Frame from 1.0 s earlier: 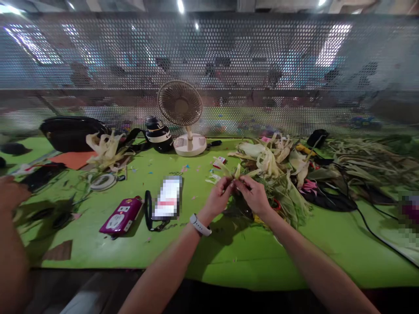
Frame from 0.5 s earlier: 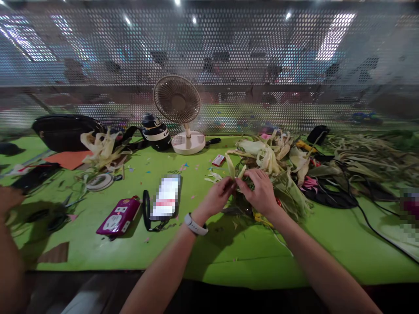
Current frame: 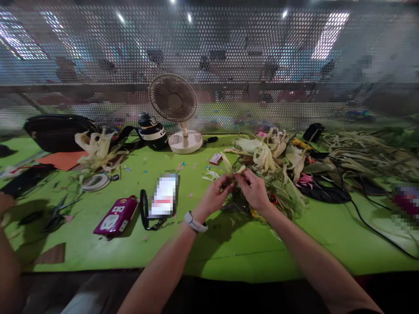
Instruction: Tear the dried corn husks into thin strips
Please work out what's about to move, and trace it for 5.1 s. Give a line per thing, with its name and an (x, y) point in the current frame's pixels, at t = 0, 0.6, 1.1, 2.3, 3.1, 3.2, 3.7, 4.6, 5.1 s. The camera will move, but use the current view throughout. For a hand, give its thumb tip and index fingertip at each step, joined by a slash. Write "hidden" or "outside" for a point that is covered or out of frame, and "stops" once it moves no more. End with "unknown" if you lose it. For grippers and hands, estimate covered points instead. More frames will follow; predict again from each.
pale green corn husk piece: (233, 173) (227, 173) (228, 172) (238, 174) (234, 180) stops
left hand: (236, 184)/(237, 181) (230, 177)/(228, 176) (226, 176)/(222, 172) (238, 184)/(235, 179) (235, 181)/(232, 179) (236, 182)/(233, 180) (237, 184)/(235, 180) (236, 185)/(235, 181) (236, 189)/(238, 190)
right hand: (237, 175)/(240, 182) (238, 180)/(240, 183) (238, 182)/(238, 182) (243, 176)/(246, 181) (237, 182)/(239, 176) (236, 180)/(237, 177) (237, 179)/(235, 179) (239, 179)/(238, 170) (237, 180)/(236, 182)

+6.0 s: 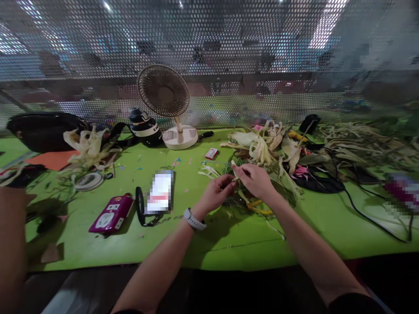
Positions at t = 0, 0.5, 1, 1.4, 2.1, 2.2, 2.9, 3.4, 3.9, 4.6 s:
pale green corn husk piece: (236, 176) (241, 170) (233, 181) (234, 171) (231, 165) stops
left hand: (238, 184)/(238, 184) (241, 188)/(243, 177) (239, 181)/(235, 189) (232, 175)/(228, 186) (224, 170)/(230, 169) (224, 169)/(230, 170) (230, 173)/(228, 185) (229, 171)/(227, 188) (231, 172)/(230, 190) (231, 174)/(231, 176)
right hand: (234, 169)/(238, 178) (240, 163)/(239, 172) (231, 168)/(227, 171) (238, 163)/(237, 165) (238, 164)/(237, 167) (238, 164)/(237, 165) (230, 166)/(230, 172) (233, 164)/(233, 171) (233, 166)/(235, 174) (232, 166)/(232, 169)

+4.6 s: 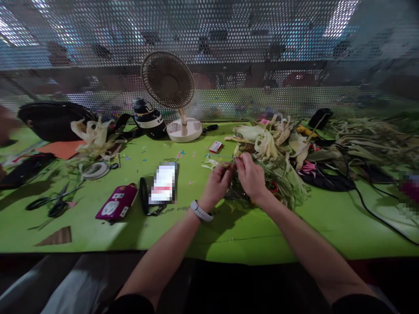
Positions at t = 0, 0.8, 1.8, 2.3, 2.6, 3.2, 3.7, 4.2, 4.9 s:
pale green corn husk piece: (236, 156) (239, 157) (242, 159) (239, 156) (234, 162) (237, 172) (238, 164) (236, 160) (237, 166)
left hand: (235, 167)/(235, 169) (240, 171)/(236, 176) (239, 170)/(235, 181) (235, 167)/(236, 171) (231, 167)/(237, 171) (239, 172)/(236, 182) (237, 168)/(238, 168) stops
right hand: (236, 158)/(237, 162) (238, 158)/(240, 161) (238, 159)/(240, 162) (240, 158)/(240, 159) (240, 156)/(240, 159) (239, 157)/(237, 163) (241, 157)/(241, 162) (237, 164)/(233, 167) (238, 176)/(238, 162)

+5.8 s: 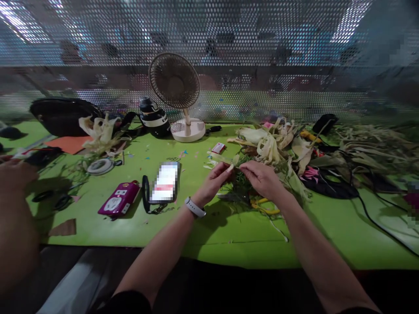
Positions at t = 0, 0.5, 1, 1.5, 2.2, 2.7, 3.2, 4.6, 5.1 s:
pale green corn husk piece: (233, 166) (239, 166) (242, 175) (244, 178) (231, 164) (232, 162) (236, 165) (235, 169) (238, 175)
left hand: (233, 170)/(234, 171) (239, 174)/(241, 175) (241, 181)/(242, 185) (245, 185)/(249, 185) (235, 170)/(234, 171) (232, 167)/(229, 166) (233, 168)/(231, 166) (233, 168)/(231, 170) (234, 170)/(234, 170)
right hand: (242, 169)/(238, 171) (244, 161)/(242, 165) (242, 164)/(242, 164) (242, 164)/(241, 166) (236, 174)/(234, 177) (238, 172)/(234, 171) (238, 170)/(237, 171) (239, 170)/(236, 172) (239, 171)/(234, 168)

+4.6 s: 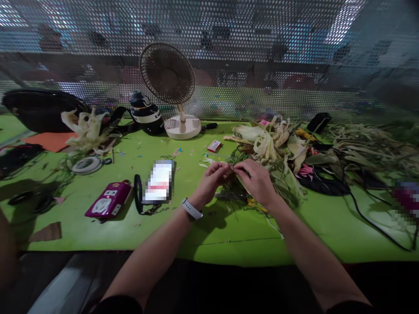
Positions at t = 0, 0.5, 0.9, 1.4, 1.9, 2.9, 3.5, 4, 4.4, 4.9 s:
pale green corn husk piece: (232, 168) (235, 174) (234, 168) (233, 167) (233, 168) (231, 164) (233, 163) (230, 161) (235, 179) (238, 179)
left hand: (230, 167)/(227, 169) (230, 169)/(231, 169) (230, 168)/(231, 167) (234, 168)/(231, 171) (234, 168)/(229, 172) (237, 174)/(234, 175) (236, 174)/(236, 171) (233, 167)/(231, 171) (241, 187)/(240, 189) (243, 185)/(245, 182)
right hand: (235, 169)/(233, 171) (236, 170)/(230, 167) (239, 168)/(234, 166) (238, 168)/(236, 163) (241, 164)/(238, 159) (237, 168)/(235, 169) (239, 164)/(237, 166) (244, 156)/(245, 153) (234, 177)/(231, 178) (236, 170)/(234, 168)

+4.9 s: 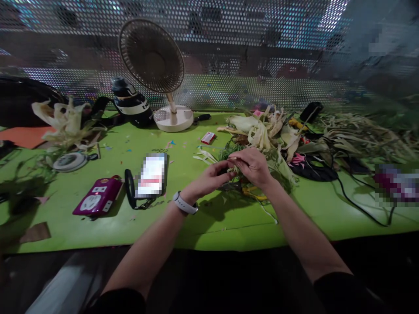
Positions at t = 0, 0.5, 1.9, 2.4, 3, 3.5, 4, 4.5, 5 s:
left hand: (237, 175)/(239, 172) (236, 172)/(235, 174) (228, 170)/(235, 166) (232, 174)/(237, 169) (235, 174)/(234, 171) (231, 170)/(228, 164) (233, 172)/(229, 166) (232, 176)/(232, 170) (229, 171)/(234, 168)
right hand: (231, 160)/(228, 159) (240, 149)/(237, 148) (236, 167)/(237, 168) (236, 171)/(239, 171) (233, 169)/(232, 161) (233, 166)/(236, 162) (233, 165)/(233, 157) (232, 166)/(232, 158) (229, 162)/(232, 162)

